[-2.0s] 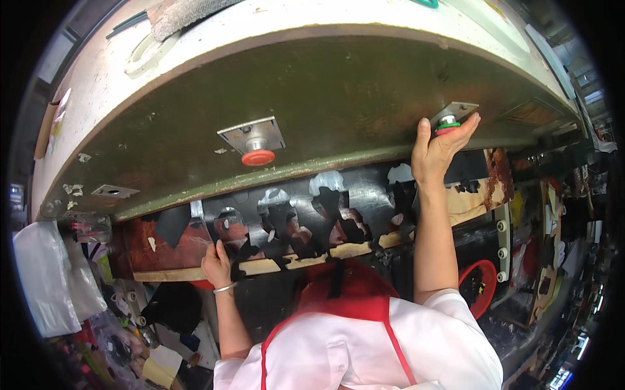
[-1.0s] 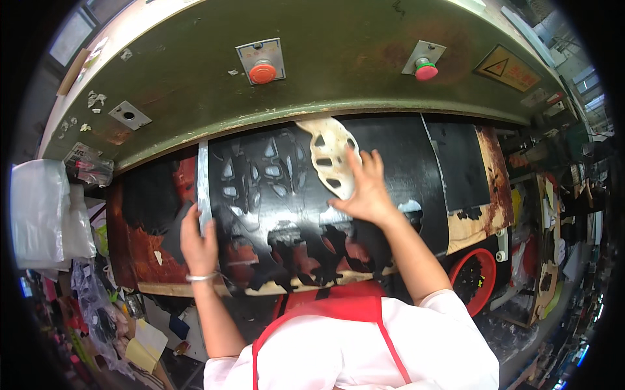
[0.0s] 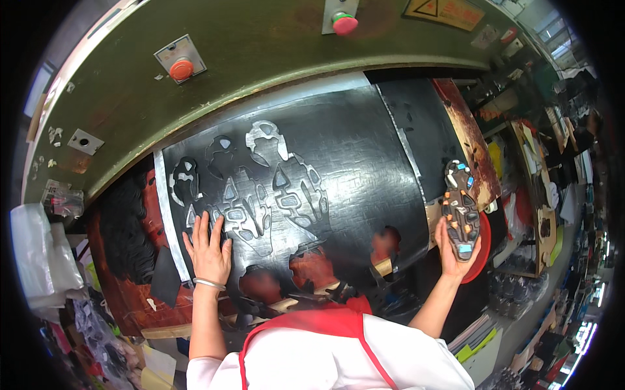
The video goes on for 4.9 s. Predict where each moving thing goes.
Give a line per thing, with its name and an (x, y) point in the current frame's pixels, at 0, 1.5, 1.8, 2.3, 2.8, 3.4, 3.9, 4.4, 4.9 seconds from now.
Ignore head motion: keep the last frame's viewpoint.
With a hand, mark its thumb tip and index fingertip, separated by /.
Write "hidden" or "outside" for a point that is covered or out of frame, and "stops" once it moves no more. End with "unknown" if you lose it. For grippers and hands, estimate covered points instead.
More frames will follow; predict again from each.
cream sole-shaped cutting die: (460, 210) (303, 108) (295, 90) (295, 90) (295, 90) (308, 125) (370, 123) (376, 142) (357, 131)
black sheet with cut-outs: (298, 195) (271, 187) (270, 170) (260, 170) (266, 154) (285, 187) stops
red-brown wooden sliding table: (303, 214) (281, 197) (280, 186) (275, 186) (278, 171) (312, 200) stops
left hand: (227, 242)/(220, 219) (187, 255)/(194, 266) (178, 234)/(185, 245) (166, 207)/(172, 218) (170, 215)/(178, 227) (208, 193)/(195, 175) (266, 170)/(259, 150) (265, 161)/(259, 141) (210, 205)/(206, 185)
right hand: (481, 239)/(464, 214) (312, 122)/(322, 116) (339, 105)/(349, 100) (325, 59)/(376, 35) (381, 125)/(382, 139) (312, 178)/(320, 126) (374, 185)/(390, 142) (382, 200)/(401, 161) (373, 185)/(395, 148)

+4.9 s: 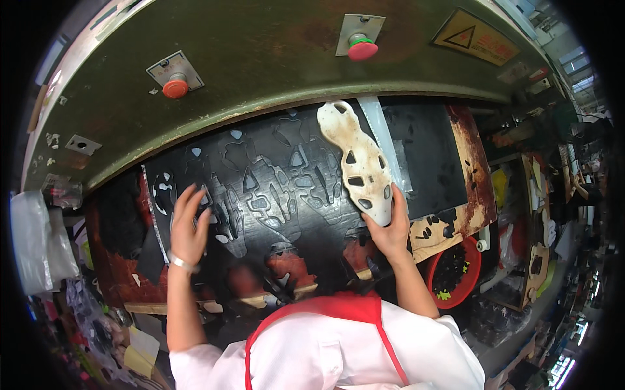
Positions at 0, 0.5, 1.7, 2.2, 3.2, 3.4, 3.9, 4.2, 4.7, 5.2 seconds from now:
cream sole-shaped cutting die: (357, 161) (342, 127) (342, 127) (356, 170) (433, 222) (432, 225) stops
black sheet with cut-outs: (273, 200) (260, 186) (266, 183) (267, 214) (267, 214) (267, 214) (267, 214) (270, 204) (271, 211) (272, 214)
black cut-out sole piece: hidden hidden hidden (307, 177) (307, 177) (309, 183) (316, 184) (322, 180) (187, 46) hidden
red-brown wooden sliding table: (298, 210) (287, 201) (292, 191) (295, 198) stops
left hand: (203, 215)/(200, 195) (177, 242)/(166, 236) (161, 234)/(167, 243) (287, 197)/(284, 171) (371, 253)/(378, 244) (353, 225)/(358, 228) (359, 228)/(361, 229) (352, 219)/(352, 224) (160, 14)/(189, 22) (336, 281)/(343, 269)
right hand: (366, 214)/(394, 182) (367, 110)/(400, 92) (387, 186)/(397, 180) (366, 219)/(383, 166) (412, 259)/(439, 239) (423, 262)/(431, 259) (428, 265)/(431, 264) (360, 247)/(366, 251) (370, 252)/(370, 260) (356, 270)/(354, 272)

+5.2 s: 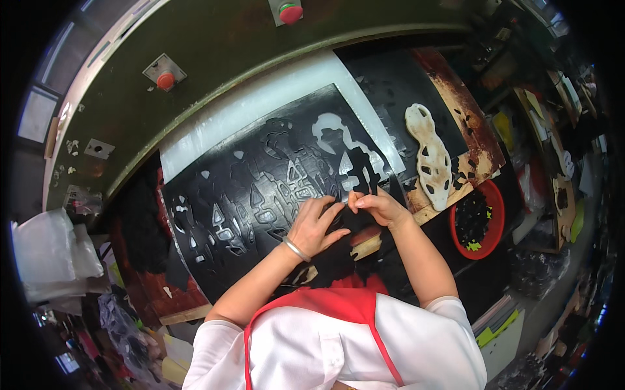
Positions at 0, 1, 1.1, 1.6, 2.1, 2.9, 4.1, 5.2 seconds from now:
black sheet with cut-outs: (278, 190) (282, 204) (286, 206) (288, 199) (291, 199) (279, 206) (275, 206) (271, 209)
black cut-out sole piece: (298, 166) (125, 88) (128, 93) hidden hidden hidden hidden hidden
black cut-out sole piece: (259, 195) (259, 195) (259, 195) (252, 205) (221, 180) hidden hidden hidden
left hand: (338, 223)/(340, 206) (89, 65)/(103, 55) (102, 82)/(113, 74) (272, 217)/(274, 207) (173, 156)/(184, 154) (254, 256)/(251, 245) unknown
right hand: (353, 204)/(353, 208) (324, 209)/(322, 217) (319, 217)/(317, 225) (316, 231)/(320, 231) (295, 219)/(297, 229) (275, 250)/(273, 251) (246, 269)/(253, 262) (220, 267)/(236, 276)

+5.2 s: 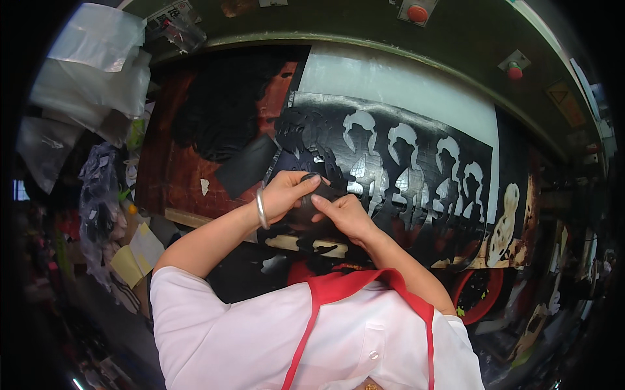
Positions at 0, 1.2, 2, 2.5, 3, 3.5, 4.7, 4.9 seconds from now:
black sheet with cut-outs: (381, 180) (363, 175) (384, 178) (406, 221) (393, 299) outside (206, 340) (206, 340)
black cut-out sole piece: (305, 151) (132, 82) hidden hidden hidden hidden hidden hidden
left hand: (317, 179)/(326, 186) (126, 66)/(126, 63) (276, 188)/(269, 177) (335, 184)/(328, 174) (425, 267)/(428, 250) outside (364, 306)/(368, 304) (362, 317)/(359, 314)
right hand: (312, 202)/(314, 220) (426, 203)/(424, 193) (483, 234)/(492, 231) (448, 314)/(443, 314) outside outside (270, 360)/(271, 360) (281, 362)/(284, 363)

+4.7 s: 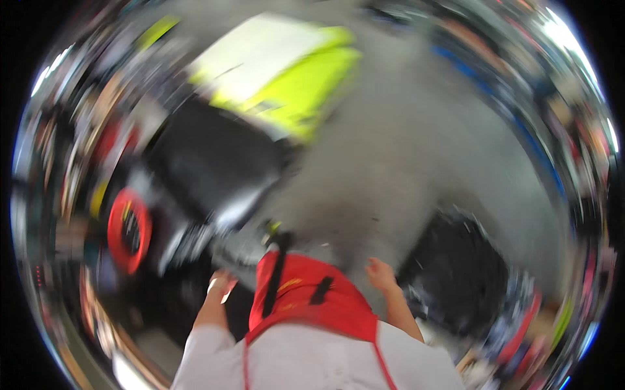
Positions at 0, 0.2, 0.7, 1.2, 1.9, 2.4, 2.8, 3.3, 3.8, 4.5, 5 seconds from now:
uncut glossy black sheet: (215, 161) (215, 161) (231, 172) (207, 162) (243, 204) (245, 239) (166, 278) (192, 385) outside (191, 382) (180, 389)
left hand: (234, 278)/(231, 276) (243, 259)/(247, 259) (244, 228)/(236, 236) (221, 208)/(228, 221) (232, 226)/(235, 219) (200, 363)/(193, 356) (217, 379)/(203, 370) outside outside outside outside
right hand: (366, 270)/(369, 260) (352, 264)/(353, 252) (314, 248)/(318, 242) (302, 242)/(305, 238) (308, 169)/(301, 168) (210, 184)/(203, 162) unknown

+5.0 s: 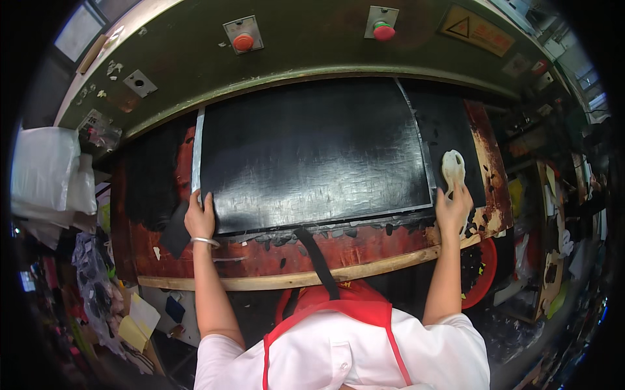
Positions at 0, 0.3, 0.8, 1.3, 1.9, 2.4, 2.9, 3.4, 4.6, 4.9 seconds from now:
cream sole-shaped cutting die: (454, 180) (452, 192) (482, 206) (473, 210) (306, 164) (283, 157) (229, 155) (184, 125) (195, 86) (195, 86)
uncut glossy black sheet: (312, 156) (330, 141) stops
red-brown wooden sliding table: (312, 190) (312, 190) (312, 190) (312, 190) (312, 190) (312, 190) (312, 190) (312, 190) (300, 156) (301, 168)
left hand: (209, 193)/(198, 191) (200, 189)/(192, 188) (185, 170)/(179, 169) (196, 171)/(188, 169) (207, 180)/(194, 171) (216, 195)/(208, 179) (228, 195)/(213, 178) (224, 178)/(214, 163) (228, 161)/(226, 164) (226, 181)/(225, 184)
right hand: (438, 190)/(454, 178) (428, 226)/(457, 205) (470, 216)/(458, 192) (444, 200)/(439, 187) (285, 192)/(300, 157) (308, 219)/(329, 183) (287, 204)/(302, 156) (237, 176)/(248, 130) (281, 236)/(285, 229) (332, 143)/(331, 137)

